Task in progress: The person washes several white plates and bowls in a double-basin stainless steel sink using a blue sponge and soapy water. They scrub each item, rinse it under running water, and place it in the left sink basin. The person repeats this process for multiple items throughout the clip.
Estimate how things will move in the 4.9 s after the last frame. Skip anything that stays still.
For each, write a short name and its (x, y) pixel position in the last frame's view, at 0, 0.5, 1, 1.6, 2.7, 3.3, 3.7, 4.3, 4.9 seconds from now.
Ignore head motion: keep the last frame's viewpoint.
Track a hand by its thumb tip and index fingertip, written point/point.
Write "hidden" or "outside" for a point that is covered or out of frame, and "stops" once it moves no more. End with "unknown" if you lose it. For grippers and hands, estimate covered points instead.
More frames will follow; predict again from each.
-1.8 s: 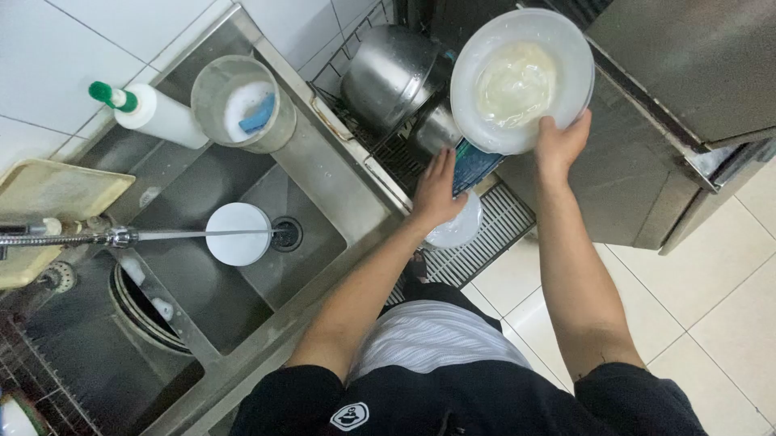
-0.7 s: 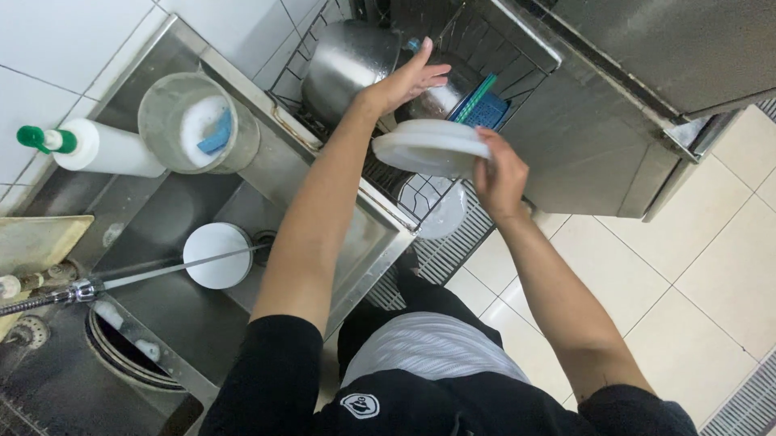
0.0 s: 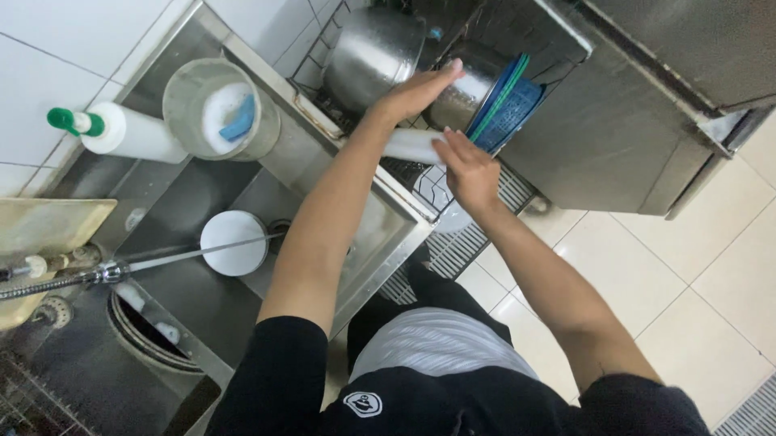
small white plate: (233, 243) (233, 243) (233, 243) (233, 243) (235, 246) (235, 244) (231, 244) (229, 240) (247, 234)
left hand: (456, 69)/(464, 75) (376, 109)/(389, 92) (196, 254)/(196, 242) outside (135, 352)/(129, 338) (155, 355)/(149, 342) (165, 348)/(160, 336) (194, 269)/(214, 261) (222, 263)/(224, 258)
right hand: (445, 149)/(438, 141) (428, 174)/(414, 131) (276, 217)/(247, 213) (155, 268)/(165, 267) (266, 243)/(269, 227) (259, 238)/(270, 226) (253, 236)/(261, 227) (250, 225)/(252, 213) (251, 129)/(223, 118)

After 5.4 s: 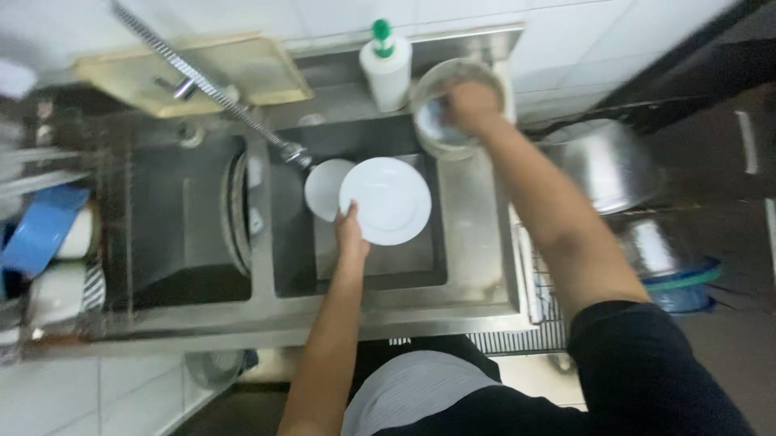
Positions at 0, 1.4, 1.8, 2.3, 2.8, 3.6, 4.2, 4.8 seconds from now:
small white plate: (384, 201) (358, 210) (356, 216) (363, 218) (364, 217) (360, 218) (364, 217) (364, 236)
blue sponge: (444, 111) (374, 215) (346, 227) (371, 217) (338, 199) (334, 218) (412, 255) (395, 244)
left hand: (352, 205)/(348, 200) (320, 210)/(324, 210) (316, 214)/(321, 216) (323, 213)/(331, 213) (322, 209)/(329, 207) (318, 216)/(326, 211) (330, 208)/(327, 204) (332, 210)/(345, 211)
right hand: (448, 118)/(445, 92) (367, 227)/(362, 216) (337, 250)/(325, 234) (359, 234)/(352, 219) (327, 231)/(315, 205) (333, 248)/(315, 219) (381, 232)/(392, 226) (395, 264)/(372, 243)

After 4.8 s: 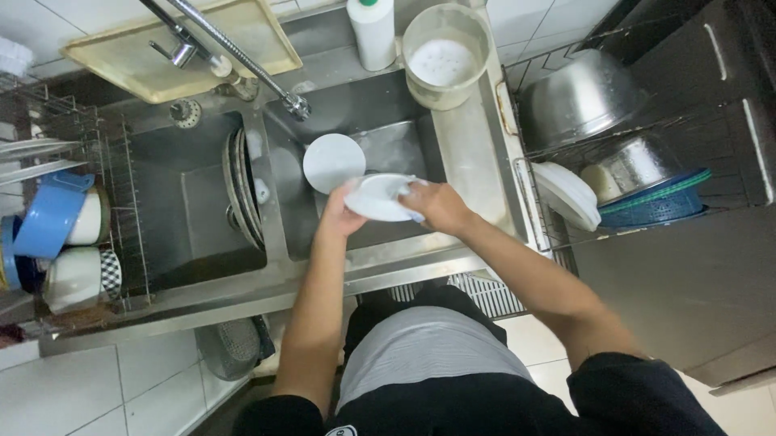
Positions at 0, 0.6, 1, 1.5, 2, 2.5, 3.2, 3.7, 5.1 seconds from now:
small white plate: (386, 197) (394, 192) (395, 191) (391, 198) (380, 190) (378, 190) (384, 194) (384, 184) (395, 213)
blue sponge: (415, 203) (421, 196) (416, 168) (389, 168) (379, 205) (382, 195) (374, 168) (434, 158) (436, 156)
left hand: (350, 178)/(361, 180) (374, 198)/(376, 193) (382, 201)/(370, 188) (381, 206)/(371, 191) (368, 198)/(359, 184) (366, 197)/(355, 187) (372, 202)/(361, 189) (378, 211)/(374, 198) (388, 233)/(397, 227)
right hand: (421, 217)/(398, 197) (416, 220)/(412, 202) (417, 176)/(404, 163) (392, 187)/(377, 169) (384, 228)/(368, 208) (378, 206)/(381, 194) (373, 198)/(362, 171) (439, 170)/(432, 140) (437, 160)/(433, 141)

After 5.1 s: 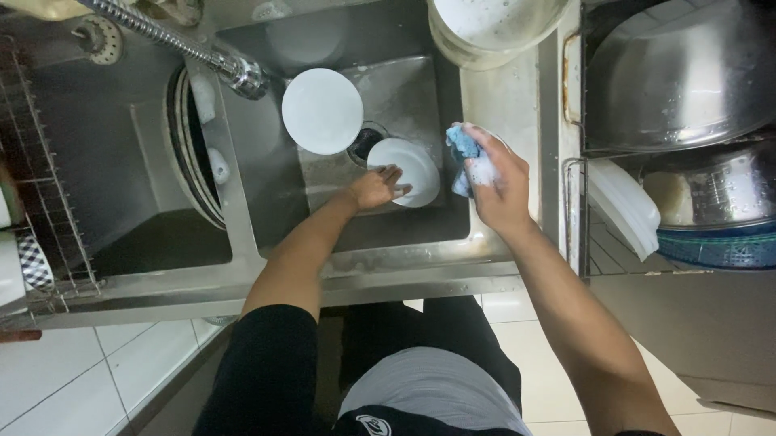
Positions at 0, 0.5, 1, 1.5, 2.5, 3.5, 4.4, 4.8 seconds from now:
small white plate: (404, 172) (405, 173) (405, 176) (417, 182) stops
white plate: (323, 111) (323, 111) (323, 111) (323, 111) (326, 108) (353, 147) (355, 204) (338, 195)
blue sponge: (464, 155) (466, 147) (464, 148) (449, 143) (432, 144) (393, 132) (345, 158) (347, 169)
left hand: (392, 193)/(403, 187) (394, 200)/(405, 177) (391, 195)/(404, 176) (373, 160)/(364, 159) (332, 137)/(321, 142) (347, 146)/(328, 134) (344, 171)/(334, 141) (333, 165)/(327, 137)
right hand: (465, 162)/(464, 130) (465, 156)/(467, 124) (465, 158)/(469, 127) (451, 150)/(454, 118) (435, 149)/(436, 117) (395, 149)/(389, 122) (366, 203)/(334, 158) (363, 218)/(326, 171)

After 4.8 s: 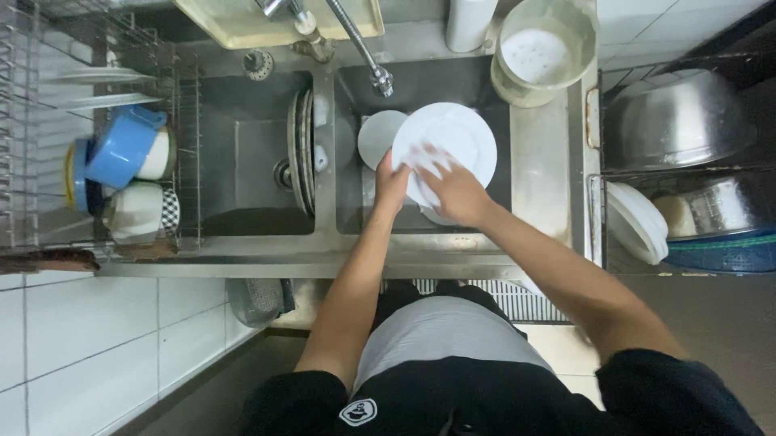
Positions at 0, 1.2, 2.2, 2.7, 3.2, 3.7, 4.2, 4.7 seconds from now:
white plate: (444, 155) (467, 158) (452, 146) (458, 159) (449, 148) (451, 150) (454, 180) (463, 179)
blue sponge: (426, 163) (493, 164) (501, 125) (450, 118) (489, 124) (505, 164) (477, 195) (442, 170)
left hand: (410, 165)/(407, 146) (411, 131)/(440, 142) (435, 156)/(421, 144) (438, 173)/(434, 154) (434, 170)/(419, 149) (429, 173)/(414, 146) (415, 169)/(433, 166) (431, 184)/(429, 166)
right hand: (431, 205)/(411, 164) (488, 184)/(481, 171) (486, 151)/(489, 116) (445, 151)/(442, 123) (473, 153)/(474, 119) (471, 151)/(491, 132) (480, 209)/(466, 202) (446, 178)/(437, 163)

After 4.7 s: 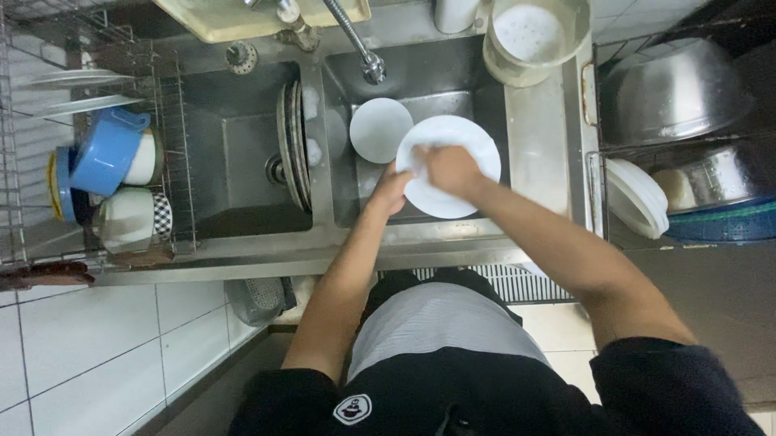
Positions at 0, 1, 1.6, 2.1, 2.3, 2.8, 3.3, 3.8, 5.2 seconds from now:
white plate: (447, 166) (425, 174) (431, 173) (428, 180) (430, 178) (435, 180) (437, 184) (444, 176) (444, 176)
blue sponge: (426, 159) (502, 134) (502, 126) (505, 124) (507, 121) (545, 24) (506, 34) (503, 29) outside
left hand: (416, 173)/(413, 156) (408, 179)/(406, 169) (416, 180)/(412, 169) (404, 183)/(392, 177) (405, 183)/(394, 183) (410, 184)/(396, 182) (402, 184)/(399, 186) (382, 166)/(370, 172) (363, 142)/(365, 140)
right hand: (431, 166)/(421, 151) (496, 121)/(501, 122) (497, 114)/(499, 118) (500, 109)/(499, 113) (500, 107)/(499, 111) (541, 15)/outside (527, 41)/(522, 19) (521, 42)/(518, 14) outside

